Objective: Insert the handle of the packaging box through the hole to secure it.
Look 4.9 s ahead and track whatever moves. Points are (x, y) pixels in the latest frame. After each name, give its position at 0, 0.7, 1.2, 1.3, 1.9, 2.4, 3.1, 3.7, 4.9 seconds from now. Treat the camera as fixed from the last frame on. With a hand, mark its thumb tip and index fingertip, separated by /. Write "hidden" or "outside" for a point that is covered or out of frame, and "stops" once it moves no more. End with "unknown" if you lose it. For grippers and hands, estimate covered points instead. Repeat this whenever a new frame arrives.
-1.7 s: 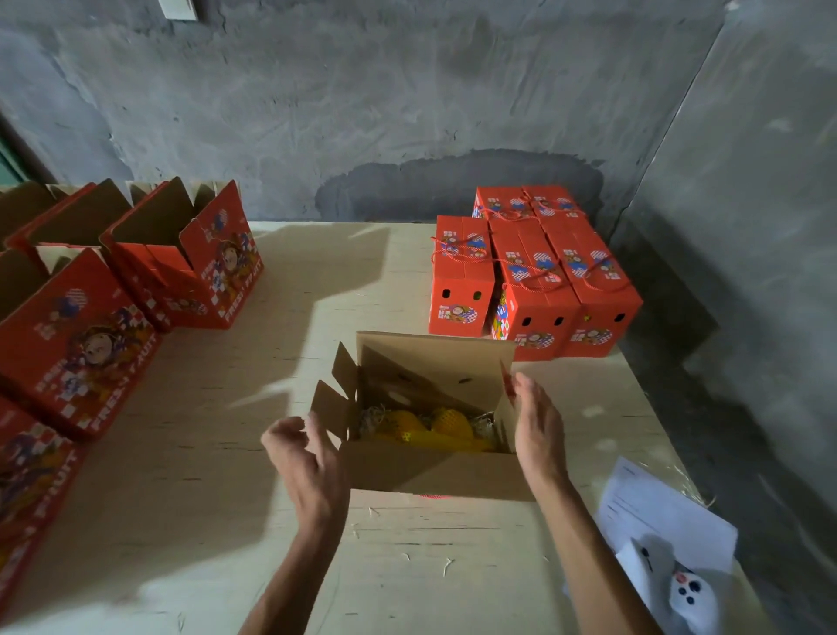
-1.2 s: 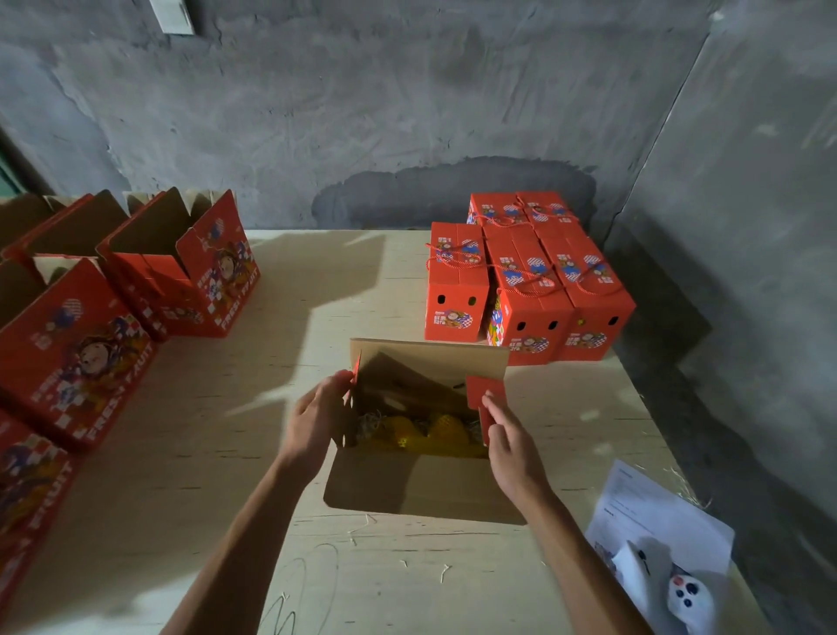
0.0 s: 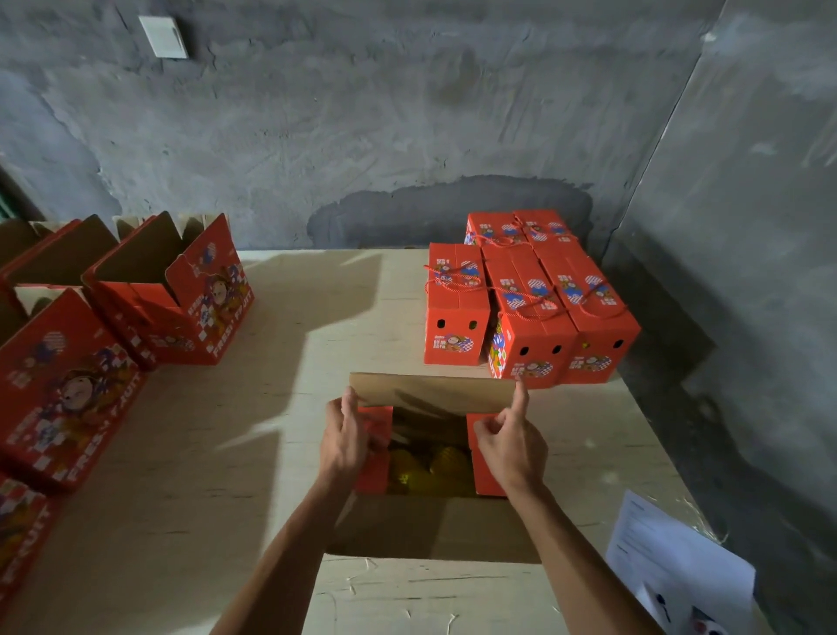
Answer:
red cardboard fruit box: (432, 469) (432, 486) (432, 484) (431, 485) (431, 479) stops
left hand: (347, 390)/(358, 406) (375, 421)/(360, 412) (379, 444)/(369, 445) (376, 445)/(372, 448) (370, 422)/(363, 404) (381, 435)/(386, 419) (383, 435)/(377, 411) (369, 446)/(373, 430) (372, 437)/(347, 405)
right hand: (485, 417)/(521, 381) (491, 428)/(506, 424) (489, 442)/(508, 417) (488, 441)/(506, 416) (479, 442)/(485, 419) (468, 443)/(473, 415) (471, 446)/(472, 417) (481, 457)/(478, 430) (496, 448)/(507, 425)

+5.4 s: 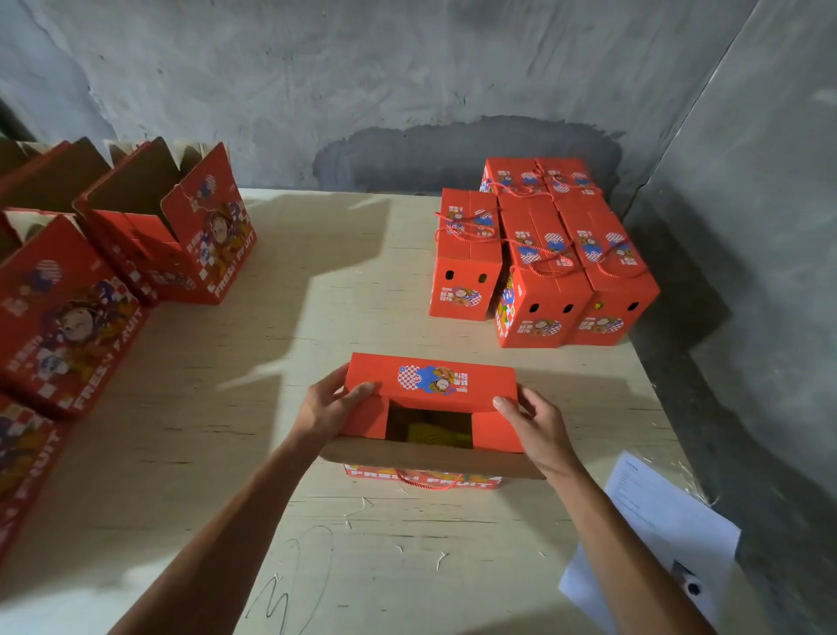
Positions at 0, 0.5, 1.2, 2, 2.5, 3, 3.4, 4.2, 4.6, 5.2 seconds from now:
left hand: (371, 381)/(371, 366) (332, 412)/(349, 408) (355, 383)/(351, 382) (423, 447)/(388, 387) (429, 453)/(391, 395) (426, 406)/(425, 392) (419, 390)/(427, 395) (434, 394)/(445, 391) (389, 384)/(354, 370) (372, 383)/(371, 380)
right hand: (499, 400)/(498, 386) (520, 422)/(514, 402) (529, 399)/(526, 439) (501, 408)/(497, 400) (497, 401)/(495, 412) (494, 399)/(491, 403) (490, 397)/(487, 405) (481, 399)/(479, 403) (493, 396)/(499, 380) (503, 389)/(500, 389)

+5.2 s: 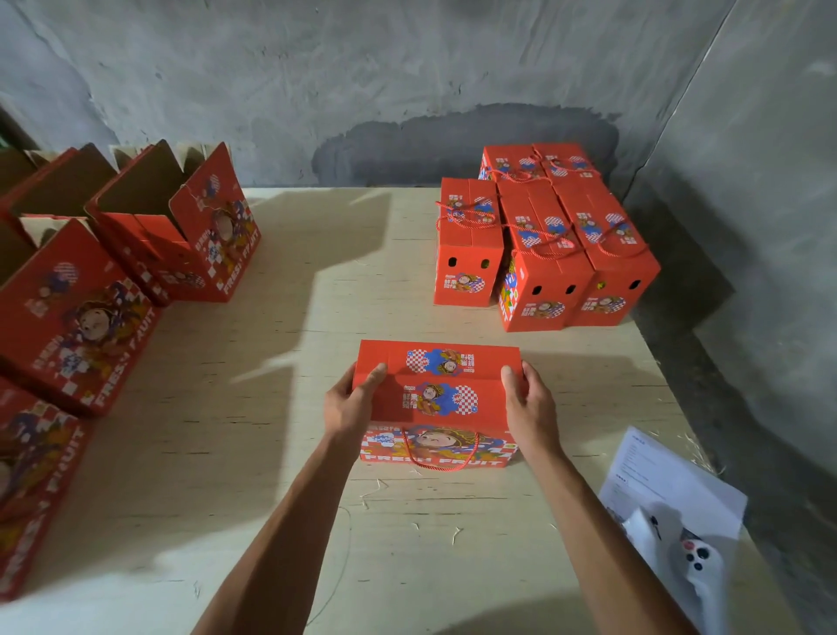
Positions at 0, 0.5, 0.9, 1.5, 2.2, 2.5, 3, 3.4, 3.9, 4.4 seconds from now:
red cardboard fruit box: (438, 403) (438, 404) (437, 403) (438, 404) (436, 403) (436, 403) (435, 404) (434, 403) (427, 404) (419, 428)
left hand: (383, 366)/(381, 363) (361, 368)/(370, 391) (365, 364)/(369, 392) (373, 362)/(359, 360) (393, 366)/(375, 377) (392, 359)/(372, 381) (398, 373)/(381, 375) (398, 369)/(381, 372) (387, 382)/(329, 384) (370, 382)/(369, 424)
right hand: (509, 367)/(507, 368) (516, 369)/(519, 387) (517, 367)/(517, 386) (516, 372)/(519, 386) (517, 367)/(512, 378) (514, 370)/(510, 374) (515, 375)/(512, 378) (514, 374)/(511, 380) (493, 386)/(516, 369) (470, 404)/(482, 445)

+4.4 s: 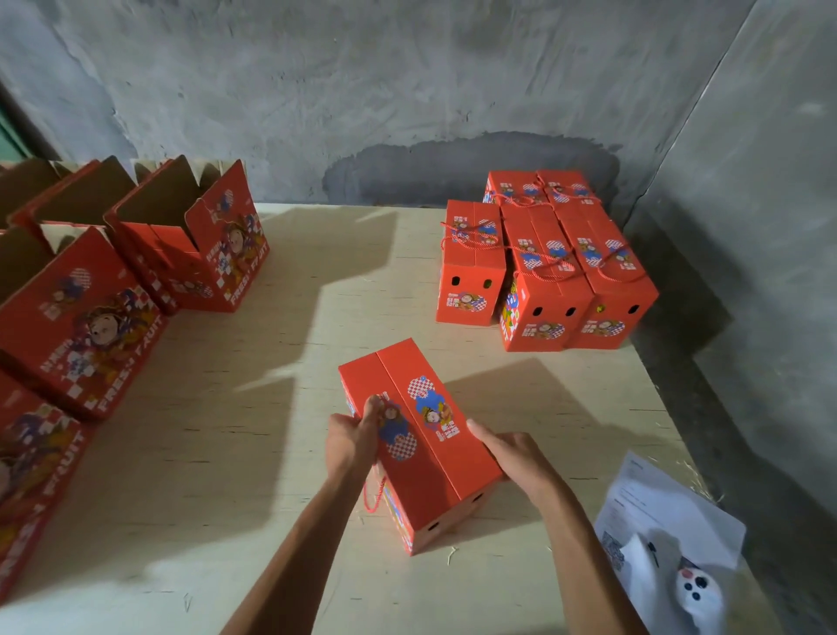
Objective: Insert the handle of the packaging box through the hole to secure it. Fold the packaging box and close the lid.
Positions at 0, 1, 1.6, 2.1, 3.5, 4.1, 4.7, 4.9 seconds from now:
red cardboard fruit box: (418, 443) (419, 453) (444, 415) (475, 377) (474, 303) (478, 293) (491, 294) (491, 294)
left hand: (373, 394)/(370, 436) (401, 341)/(389, 381) (438, 416)/(418, 367) (478, 422)/(447, 340) (486, 318)/(465, 266) (491, 292)/(479, 274) (304, 343)/(300, 336) (191, 388)/(183, 388)
right hand: (470, 420)/(481, 461) (379, 379)/(387, 402) (450, 305)/(450, 328) (471, 277)/(467, 293) (495, 226)/(489, 232) (504, 248)/(510, 247) (302, 323)/(305, 310) (211, 373)/(215, 358)

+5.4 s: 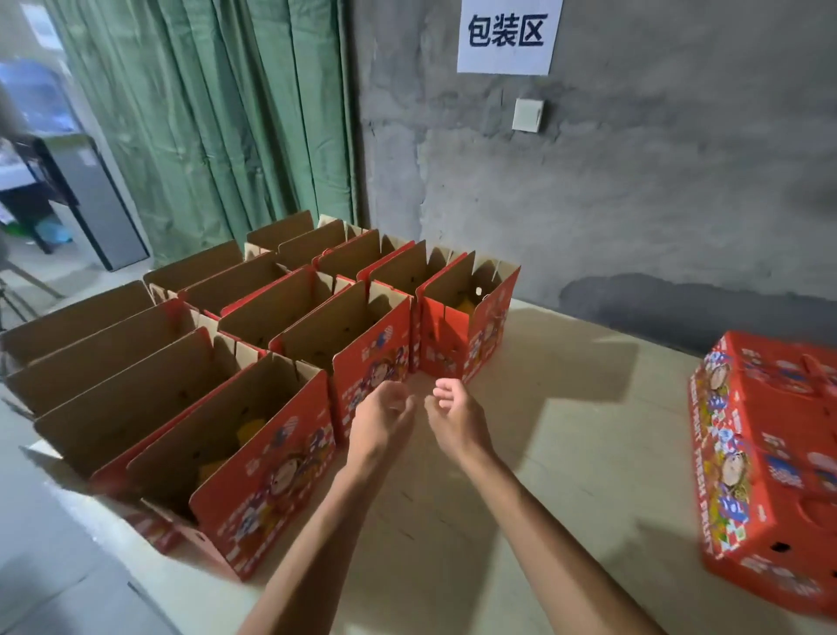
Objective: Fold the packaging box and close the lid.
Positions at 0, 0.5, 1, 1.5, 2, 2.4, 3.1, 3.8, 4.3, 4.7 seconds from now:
red cardboard fruit box: (467, 316) (466, 305) (468, 312) (472, 315) (466, 314) (469, 313) (490, 387) (507, 396) (546, 464) (623, 559)
left hand: (413, 396)/(411, 393) (442, 317)/(448, 312) (451, 334)/(447, 328) (458, 341)/(456, 340) (468, 341)/(464, 343) (473, 327)/(465, 326) (483, 413)/(481, 406) (516, 431)/(515, 428) (507, 468)/(519, 471) (566, 574)/(566, 564)
right hand: (430, 398)/(435, 386) (454, 315)/(450, 320) (485, 325)/(476, 320) (494, 332)/(489, 333) (483, 319)/(481, 295) (490, 330)/(498, 332) (493, 396)/(494, 396) (542, 422)/(532, 418) (596, 492)/(592, 481) outside/(678, 629)

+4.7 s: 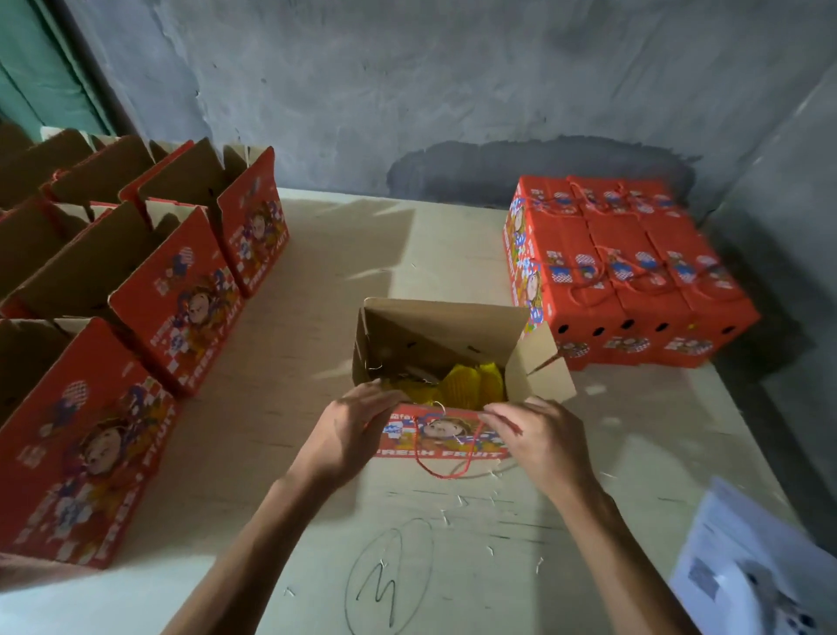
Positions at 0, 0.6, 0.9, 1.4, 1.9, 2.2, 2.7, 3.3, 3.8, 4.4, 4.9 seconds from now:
red cardboard fruit box: (451, 380) (489, 407) (488, 410) (487, 412) (480, 410) (481, 409) (480, 418) (482, 431) (480, 434) (480, 423) (479, 419)
left hand: (402, 409)/(405, 402) (430, 480)/(434, 471) (368, 398)/(373, 411) (418, 378)/(430, 371) (439, 391)/(431, 386) (438, 377)/(430, 382) (438, 367)/(394, 317) (449, 361)/(416, 353) (453, 394)/(432, 361) (460, 400)/(439, 351) (459, 386)/(446, 349)
right hand: (490, 423)/(493, 411) (518, 481)/(520, 468) (637, 440)/(629, 438) (599, 389)/(559, 379) (532, 402)/(535, 403) (545, 374)/(554, 395) (538, 377)/(582, 346) (545, 371)/(554, 380) (530, 404)/(545, 372) (517, 409)/(543, 361) (515, 401)/(535, 362)

